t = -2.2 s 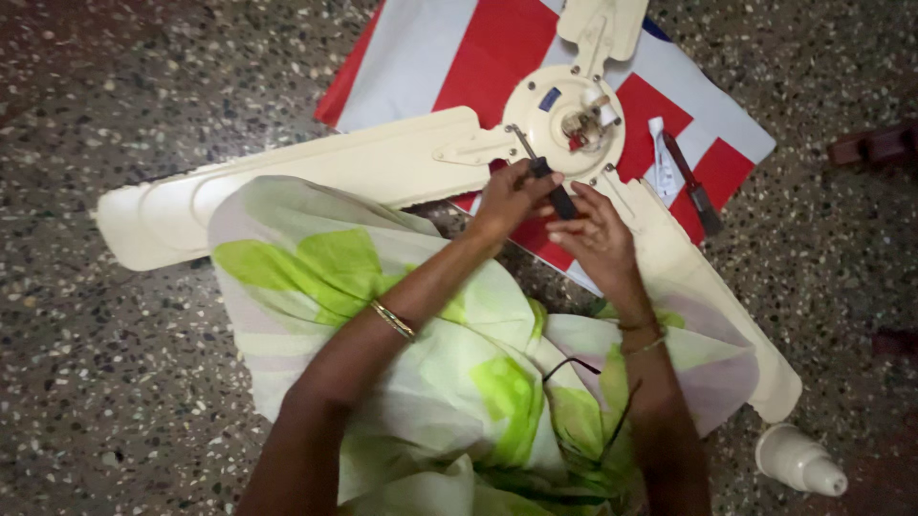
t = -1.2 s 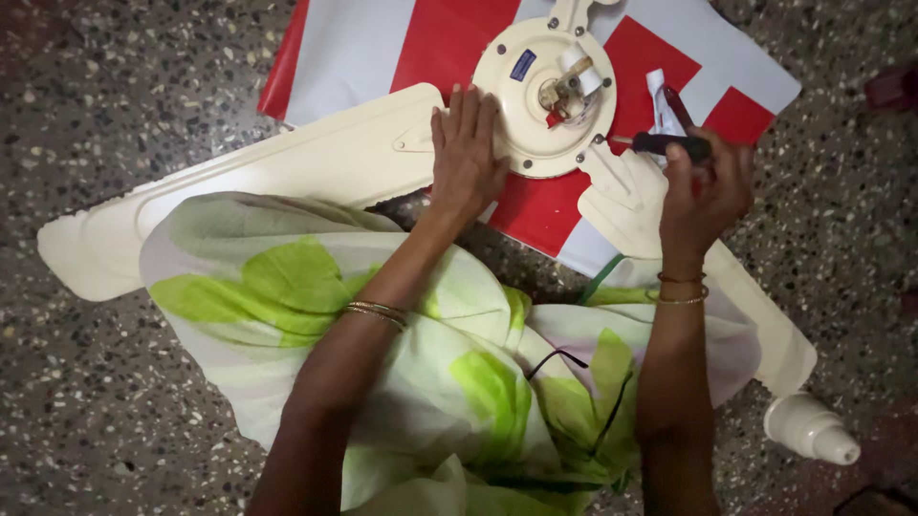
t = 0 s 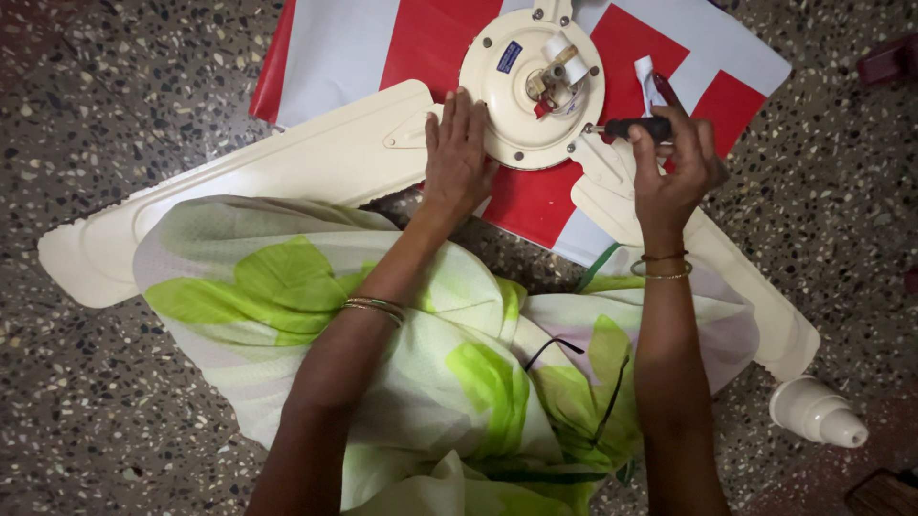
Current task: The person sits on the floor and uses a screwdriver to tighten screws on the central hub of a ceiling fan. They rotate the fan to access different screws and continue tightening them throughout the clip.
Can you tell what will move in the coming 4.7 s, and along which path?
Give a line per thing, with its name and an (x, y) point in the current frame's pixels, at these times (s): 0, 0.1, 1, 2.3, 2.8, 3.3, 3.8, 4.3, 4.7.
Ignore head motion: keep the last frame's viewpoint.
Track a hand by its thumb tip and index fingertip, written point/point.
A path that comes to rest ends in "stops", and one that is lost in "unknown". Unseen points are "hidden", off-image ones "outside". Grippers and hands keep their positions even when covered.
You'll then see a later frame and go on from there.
left hand: (490, 163)/(478, 102) (490, 166)/(477, 103) (480, 168)/(475, 101) (474, 162)/(475, 101) stops
right hand: (632, 127)/(655, 109) (635, 125)/(656, 104) (620, 128)/(634, 94) (634, 127)/(648, 96) (633, 119)/(664, 90) (637, 134)/(649, 94) (639, 134)/(659, 102) (645, 131)/(654, 98) (645, 132)/(661, 102)

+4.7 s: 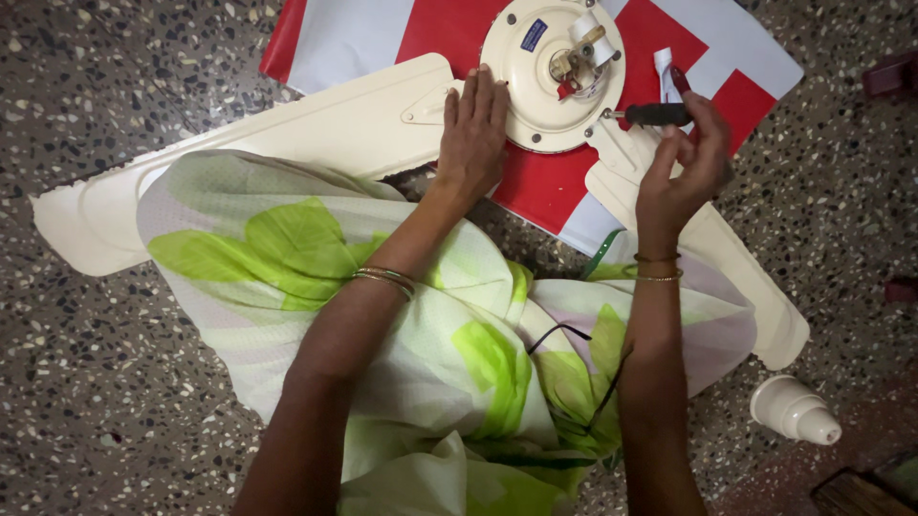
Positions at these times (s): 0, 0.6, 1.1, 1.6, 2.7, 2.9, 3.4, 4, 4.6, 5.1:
black-handled screwdriver: (651, 115) (649, 119) (652, 113) (649, 117) (651, 120) (647, 119) (652, 117) (640, 129) (652, 122) (656, 114)
right hand: (672, 127)/(691, 97) (670, 123)/(686, 112) (664, 122)/(686, 109) (670, 130)/(683, 112) (657, 127)/(683, 108) (654, 127)/(680, 112) (642, 111)/(666, 117) (633, 142)/(650, 123) (664, 139)/(674, 122) (656, 113)/(679, 110)

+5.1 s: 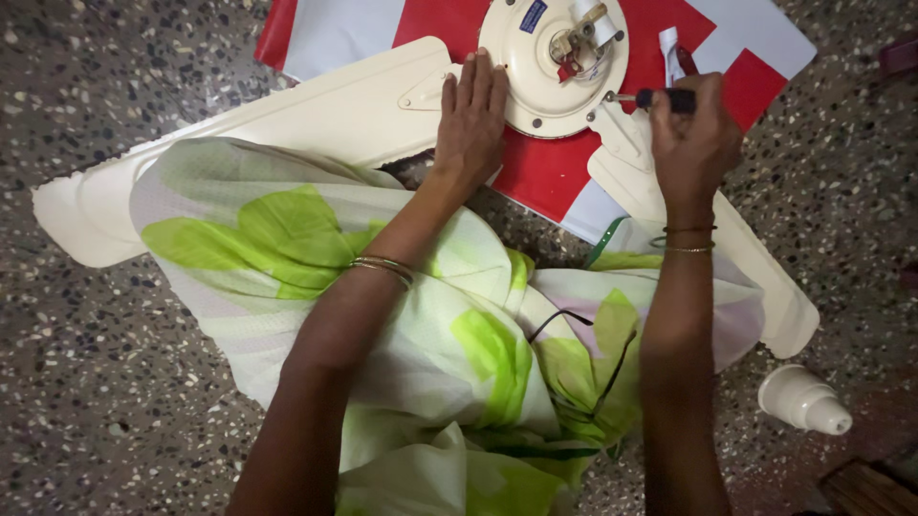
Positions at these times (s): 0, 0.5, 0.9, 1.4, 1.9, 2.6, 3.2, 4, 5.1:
black-handled screwdriver: (658, 99) (653, 101) (654, 102) (652, 108) (646, 106) (649, 109) (651, 108) (665, 104) (644, 112)
right hand: (659, 97)/(683, 94) (659, 91)/(679, 87) (665, 113)/(683, 101) (662, 117)/(679, 104) (660, 114)/(665, 102) (653, 109)/(683, 83) (642, 120)/(672, 95) (655, 113)/(687, 82) (637, 116)/(672, 92)

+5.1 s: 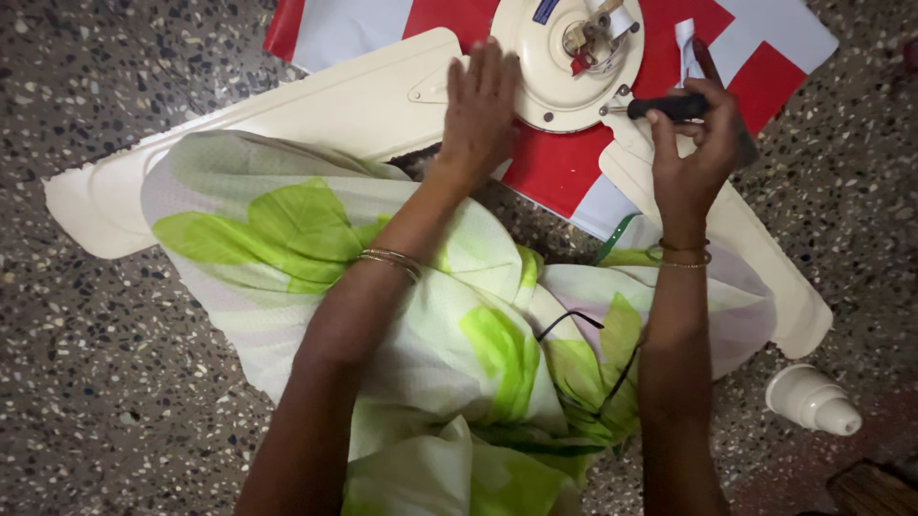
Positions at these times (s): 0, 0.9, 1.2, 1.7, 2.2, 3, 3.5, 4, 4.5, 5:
black-handled screwdriver: (658, 107) (718, 82) (674, 161) (735, 118) (717, 108) (734, 105) (741, 110) (740, 107) (735, 103) (732, 105)
cream three-blade ceiling fan: (567, 50) (594, 28) (554, 122) (592, 66) (603, 43) (623, 31) stops
left hand: (499, 118)/(508, 51) (505, 109)/(493, 48) (502, 195)/(471, 134) (526, 147)/(524, 74) (540, 145)/(590, 81) (550, 130)/(611, 72) (550, 129)/(612, 68) (555, 130)/(614, 69) (546, 127)/(610, 67) (546, 127)/(608, 66)
right hand: (652, 112)/(688, 87) (694, 89)/(734, 60) (667, 167)/(698, 111) (717, 131)/(770, 68) (702, 123)/(744, 67) (710, 110)/(773, 68) (730, 115)/(781, 66) (721, 123)/(790, 56) (714, 112)/(771, 65) (713, 120)/(777, 58)

